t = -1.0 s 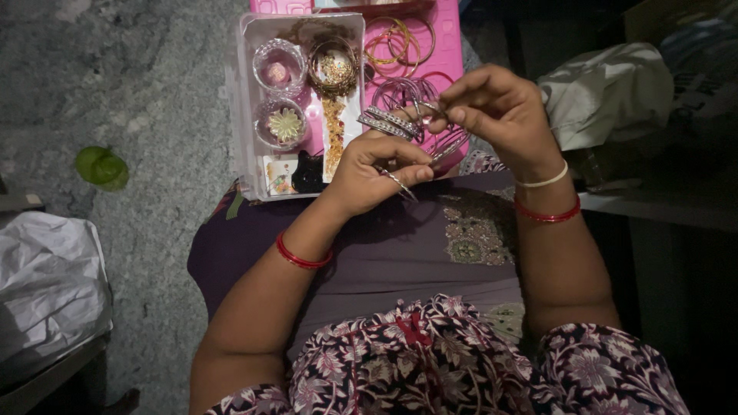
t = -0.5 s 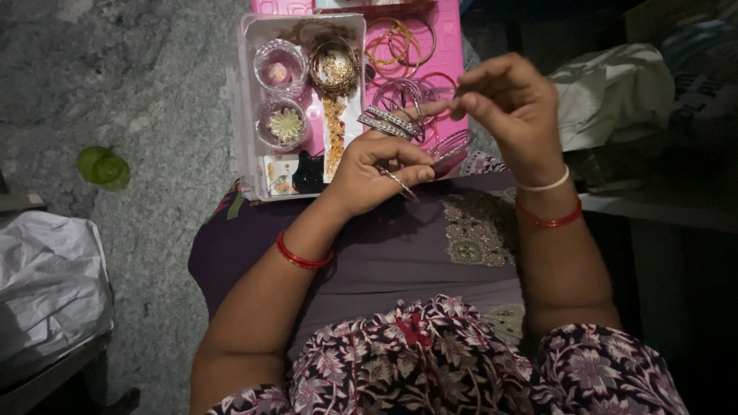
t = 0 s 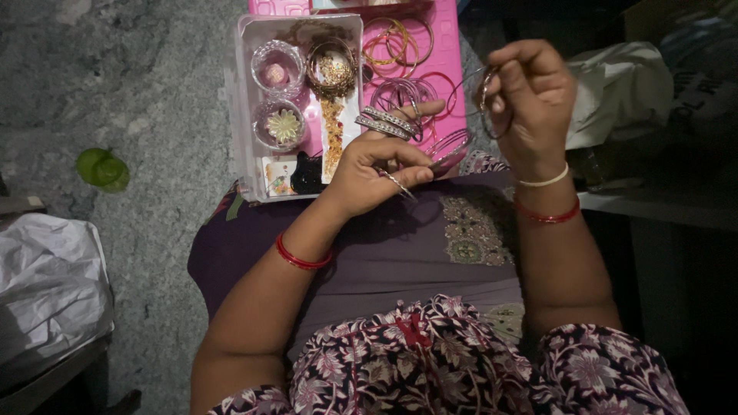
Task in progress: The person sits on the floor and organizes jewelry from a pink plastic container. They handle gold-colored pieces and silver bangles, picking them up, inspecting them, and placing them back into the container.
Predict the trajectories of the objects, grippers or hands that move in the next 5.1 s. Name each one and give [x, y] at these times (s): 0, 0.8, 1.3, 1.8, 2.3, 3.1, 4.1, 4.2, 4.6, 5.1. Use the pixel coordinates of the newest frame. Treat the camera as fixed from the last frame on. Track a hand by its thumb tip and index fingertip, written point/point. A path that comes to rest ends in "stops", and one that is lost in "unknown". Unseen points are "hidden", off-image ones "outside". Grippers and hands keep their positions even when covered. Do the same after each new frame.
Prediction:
wide studded silver bangles: [386, 123] [389, 130] [384, 126] [373, 118] [394, 129] [407, 121] [465, 77] [464, 77] [454, 80] [436, 80]
bunch of thin silver bangles: [447, 150] [453, 160] [450, 151] [443, 133] [459, 166] [455, 167] [425, 115] [425, 114] [397, 120] [396, 122]
thin patterned silver bangle: [397, 183] [397, 189] [393, 183] [393, 174] [398, 192] [395, 189] [376, 159] [376, 159] [384, 160] [390, 162]
thin shiny metal bangle: [492, 104] [435, 114] [408, 121] [400, 116] [422, 125] hidden hidden hidden hidden hidden
left hand: [426, 177]/[427, 168] [427, 185]/[428, 171] [425, 177]/[426, 168] [419, 158]/[421, 152] [427, 191]/[428, 185] [423, 180]/[425, 170] [407, 144]/[406, 138] [407, 145]/[405, 138] [411, 143]/[402, 138] [412, 147]/[403, 147]
right hand: [509, 65]/[497, 65] [448, 81]/[446, 82] [509, 53]/[500, 54] [469, 130]/[464, 111] [454, 134]/[445, 118] [428, 146]/[429, 138] [472, 82]/[481, 83] [471, 83]/[483, 84] [457, 94]/[486, 99] [450, 95]/[462, 99]

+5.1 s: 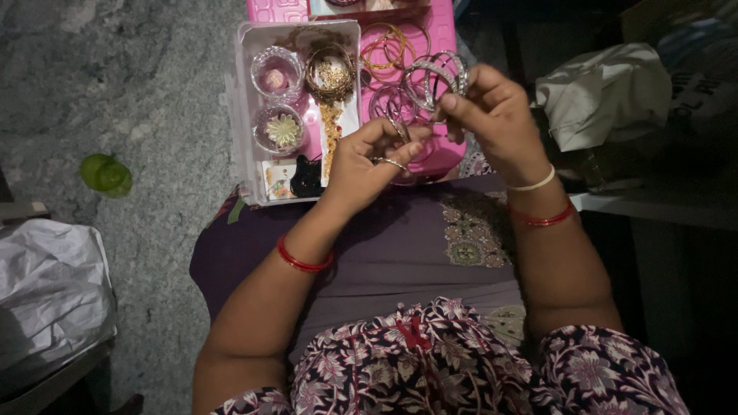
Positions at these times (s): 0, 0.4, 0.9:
wide studded silver bangles: [435, 83] [431, 85] [444, 98]
left hand: [412, 149]/[403, 148] [412, 145]/[414, 128] [411, 146]/[413, 120]
right hand: [449, 98]/[461, 101] [437, 110]/[450, 114] [430, 116]/[436, 107]

